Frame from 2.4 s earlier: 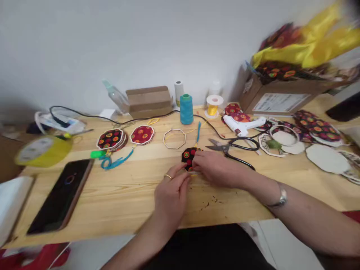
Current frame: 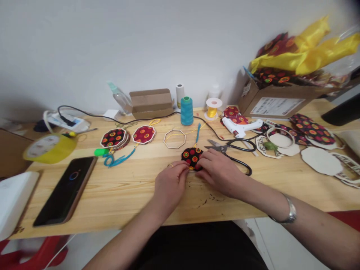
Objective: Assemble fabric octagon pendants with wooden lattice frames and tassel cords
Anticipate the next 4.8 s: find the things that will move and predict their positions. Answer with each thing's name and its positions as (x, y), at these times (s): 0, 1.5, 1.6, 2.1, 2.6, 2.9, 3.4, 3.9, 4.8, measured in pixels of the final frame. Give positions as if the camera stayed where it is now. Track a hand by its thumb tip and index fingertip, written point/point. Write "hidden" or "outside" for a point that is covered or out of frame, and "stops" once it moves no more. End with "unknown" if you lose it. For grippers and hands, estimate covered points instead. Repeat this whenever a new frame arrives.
white hot glue gun: (237, 127) (237, 127) (237, 127) (237, 127) (237, 127) (237, 127) (237, 127) (237, 127) (246, 115)
right hand: (197, 172)/(198, 170) (198, 163)/(199, 165) (198, 164)/(199, 166) (195, 168)/(199, 167) (195, 168)/(199, 167) (195, 167)/(198, 166) (233, 155)/(227, 150) (267, 132)/(266, 136) (262, 116)/(254, 116)

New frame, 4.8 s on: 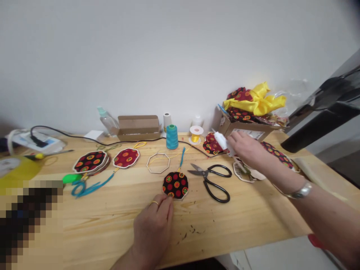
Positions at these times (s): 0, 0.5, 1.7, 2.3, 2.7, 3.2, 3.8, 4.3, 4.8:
white hot glue gun: (224, 143) (224, 166) (203, 199) stops
right hand: (236, 144)/(230, 143) (222, 169)/(217, 164) (204, 202)/(205, 201) (199, 202)/(205, 202) stops

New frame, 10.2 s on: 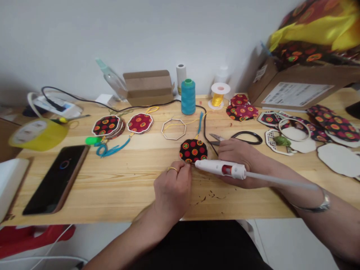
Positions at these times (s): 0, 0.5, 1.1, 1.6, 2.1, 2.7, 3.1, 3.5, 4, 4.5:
white hot glue gun: (222, 169) (222, 169) (222, 169) (222, 170) (225, 170) (245, 147) (215, 159) (211, 160) (208, 165) (207, 166)
right hand: (218, 176)/(228, 172) (221, 176)/(229, 172) (219, 175)/(229, 173) (220, 176)/(230, 173) (224, 174)/(235, 173) (225, 165)/(224, 151) (213, 169)/(204, 164) (213, 170)/(206, 166) (211, 171)/(208, 169) (212, 174)/(210, 171)

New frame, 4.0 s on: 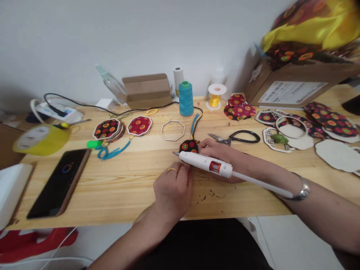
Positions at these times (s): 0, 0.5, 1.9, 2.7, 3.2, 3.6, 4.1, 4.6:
white hot glue gun: (206, 164) (205, 165) (205, 166) (235, 147) (245, 126) stops
yellow cord loop: hidden hidden hidden (187, 170) (189, 170) (187, 176) (186, 179) (191, 180)
left hand: (187, 168)/(188, 168) (188, 170)/(189, 168) (181, 176)/(189, 168) (181, 173)/(188, 164) (181, 174)/(188, 163) (176, 170)/(184, 159) (170, 163)/(177, 148) (172, 167)/(176, 147)
right hand: (210, 171)/(207, 168) (211, 173)/(209, 171) (209, 172)/(209, 171) (238, 151)/(234, 146) (260, 124)/(244, 121) (232, 141)/(231, 148) (199, 166)/(203, 150) (205, 160)/(203, 146)

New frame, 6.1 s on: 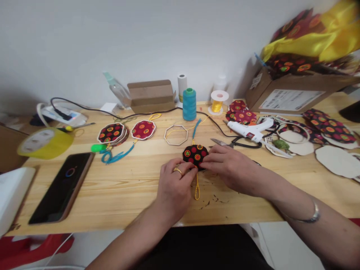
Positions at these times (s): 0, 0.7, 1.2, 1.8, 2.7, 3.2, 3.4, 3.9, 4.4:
left hand: (188, 174)/(198, 169) (193, 174)/(199, 171) (197, 176)/(203, 171) (185, 173)/(196, 169) (196, 181)/(200, 179) (188, 178)/(201, 171) (185, 176)/(198, 174) (185, 180)/(199, 175) (187, 179)/(200, 169)
right hand: (213, 169)/(200, 170) (211, 171)/(201, 171) (211, 172)/(202, 172) (213, 172)/(203, 173) (212, 173)/(203, 174) (214, 172)/(198, 171) (215, 174)/(199, 176) stops

